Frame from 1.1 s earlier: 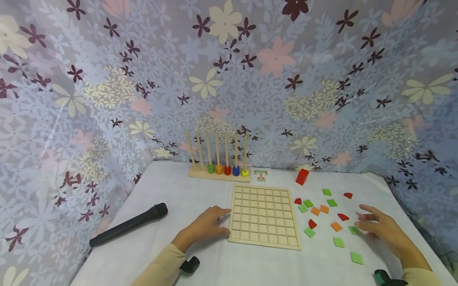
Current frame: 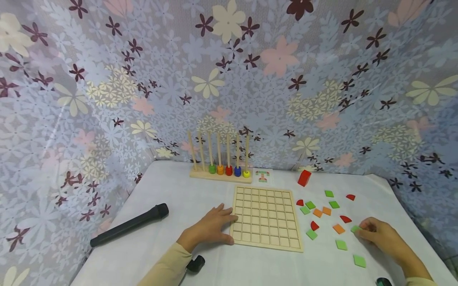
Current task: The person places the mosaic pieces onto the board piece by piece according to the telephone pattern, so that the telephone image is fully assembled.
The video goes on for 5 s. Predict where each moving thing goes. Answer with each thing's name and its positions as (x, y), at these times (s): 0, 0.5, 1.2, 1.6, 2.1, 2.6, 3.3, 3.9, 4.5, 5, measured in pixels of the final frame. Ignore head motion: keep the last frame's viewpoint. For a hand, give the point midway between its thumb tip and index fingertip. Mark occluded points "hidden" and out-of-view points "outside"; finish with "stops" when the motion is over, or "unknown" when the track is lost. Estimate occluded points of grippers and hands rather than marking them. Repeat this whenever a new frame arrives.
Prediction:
green square mosaic tile: (355, 229) (342, 208) (292, 204) (280, 206) stops
red quarter-circle mosaic tile: (351, 197) (351, 197) (351, 197) (351, 197) (351, 197) (351, 197) (351, 197) (350, 196) (344, 188) (311, 186)
right hand: (359, 226) (343, 206) (296, 202) (285, 205) (285, 207) (329, 182) (360, 195) (359, 197) (350, 190) (315, 188)

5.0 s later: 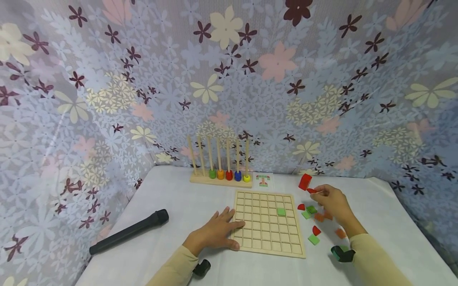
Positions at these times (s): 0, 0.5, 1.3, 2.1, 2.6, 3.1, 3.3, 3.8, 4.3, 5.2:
red quarter-circle mosaic tile: (312, 191) (282, 200) (280, 203) stops
green square mosaic tile: (336, 209) (336, 209) (336, 209) (336, 209) (336, 209) (336, 209) (336, 209) (336, 209) (335, 210) (305, 192)
right hand: (316, 192) (287, 201) (286, 205) (286, 203) (290, 196) (336, 190) (345, 196) (341, 208) (340, 209) (310, 190)

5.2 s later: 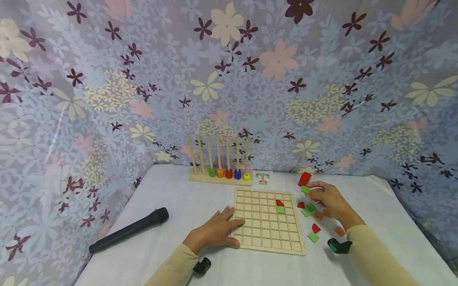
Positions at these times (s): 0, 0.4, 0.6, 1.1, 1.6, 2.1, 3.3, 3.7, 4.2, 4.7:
green square mosaic tile: (305, 189) (280, 193) (273, 196) (272, 201) stops
green square mosaic tile: (330, 195) (330, 195) (330, 195) (330, 195) (330, 195) hidden (330, 195) (330, 195) (329, 194) (314, 182)
right hand: (310, 188) (287, 192) (278, 195) (276, 202) (276, 202) (302, 186) (335, 195) (336, 196) (336, 193) (318, 180)

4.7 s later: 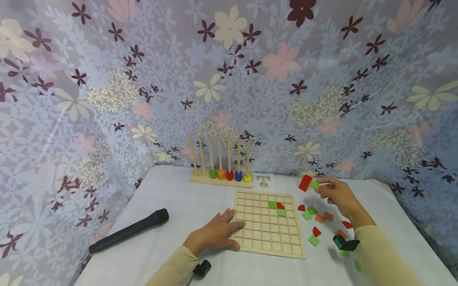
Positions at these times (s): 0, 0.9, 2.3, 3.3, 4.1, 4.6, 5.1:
green square mosaic tile: (315, 185) (267, 199) (264, 204) stops
right hand: (319, 183) (272, 199) (308, 186) (318, 204) (316, 208) stops

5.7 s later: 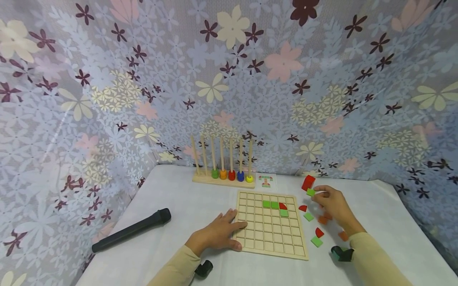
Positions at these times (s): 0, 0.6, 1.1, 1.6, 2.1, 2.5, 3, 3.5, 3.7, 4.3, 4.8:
green square mosaic tile: (311, 192) (288, 186) (267, 192) (260, 200) (258, 203) stops
right hand: (316, 192) (294, 186) (274, 191) (266, 199) (265, 204) (265, 205) (264, 201) (297, 196) (314, 198) (336, 202) (352, 221)

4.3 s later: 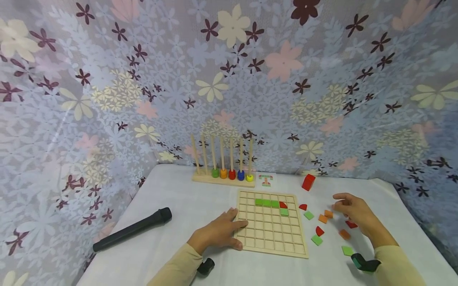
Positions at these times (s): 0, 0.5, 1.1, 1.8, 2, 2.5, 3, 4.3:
red quarter-circle mosaic tile: (351, 225) (351, 225) (351, 223) (351, 212) (345, 207) (304, 189) (268, 186) (252, 200)
right hand: (336, 200) (352, 220) (355, 226) (352, 210) (346, 205) (307, 188) (273, 185) (257, 202)

